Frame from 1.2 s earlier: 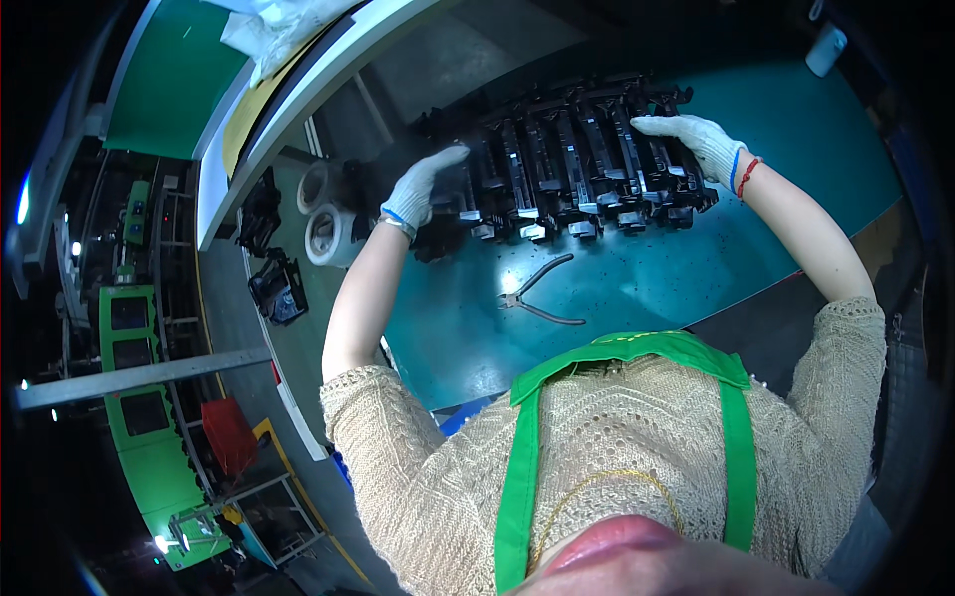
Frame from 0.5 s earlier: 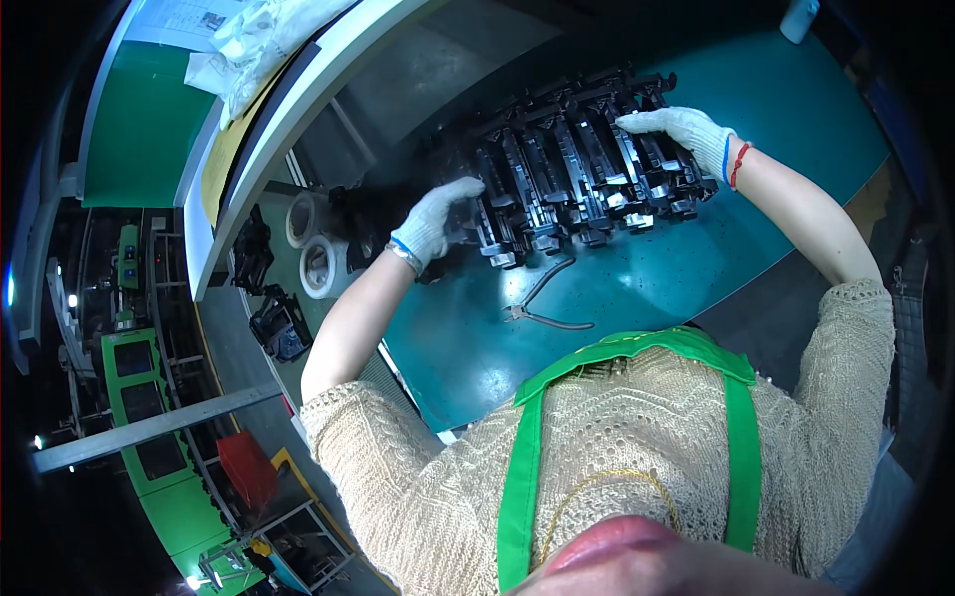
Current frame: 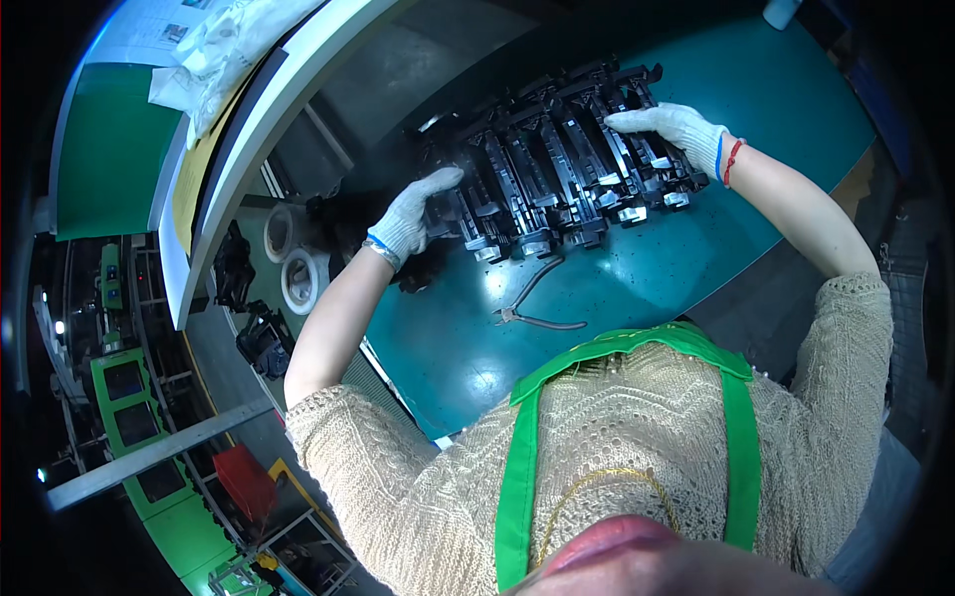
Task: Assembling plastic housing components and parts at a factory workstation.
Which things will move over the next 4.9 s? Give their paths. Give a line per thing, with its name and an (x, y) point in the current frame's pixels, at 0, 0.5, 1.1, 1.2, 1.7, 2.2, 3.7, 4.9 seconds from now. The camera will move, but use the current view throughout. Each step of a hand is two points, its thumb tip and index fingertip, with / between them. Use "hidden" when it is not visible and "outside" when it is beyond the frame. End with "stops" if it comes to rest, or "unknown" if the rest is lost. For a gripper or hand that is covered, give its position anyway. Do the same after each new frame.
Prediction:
bunch of black plastic housings: (546, 167) (553, 170) (555, 178) (564, 207) (661, 303) (737, 222) (783, 238) (831, 255)
left hand: (453, 172)/(464, 173) (453, 192)/(459, 186) (510, 276)/(491, 269) (531, 327)/(512, 318) (701, 405)/(680, 396) (818, 249)/(803, 257) (819, 198)/(812, 208) (861, 211)/(850, 230)
right hand: (613, 122)/(606, 122) (633, 128)/(621, 124) (656, 74)/(624, 65) (624, 81)/(585, 77) (598, 190)/(571, 195) (625, 208)/(626, 239) (758, 292)/(740, 284) (797, 359)/(781, 357)

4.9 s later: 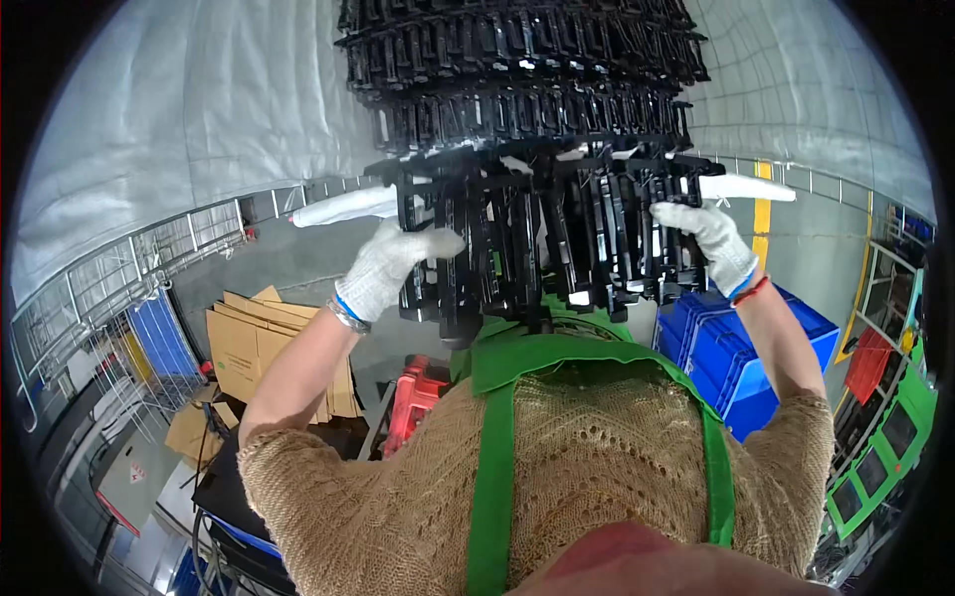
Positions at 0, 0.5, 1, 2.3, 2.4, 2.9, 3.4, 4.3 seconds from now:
bunch of black plastic housings: (549, 235) (500, 109) (461, 158) (435, 163) (438, 162) (431, 154) (427, 144) (433, 138)
left hand: (450, 242)/(456, 221) (390, 122)/(395, 117) (383, 172)/(386, 167) (360, 154)/(365, 158) (361, 151)/(367, 158) (366, 141)/(323, 153) (406, 139)/(311, 148) (401, 140)/(312, 146)
right hand: (657, 206)/(646, 199) (592, 82)/(583, 79) (535, 140)/(537, 125) (495, 146)/(532, 134) (496, 144)/(529, 133) (484, 128)/(534, 125) (473, 124)/(531, 120) (494, 109)/(544, 112)

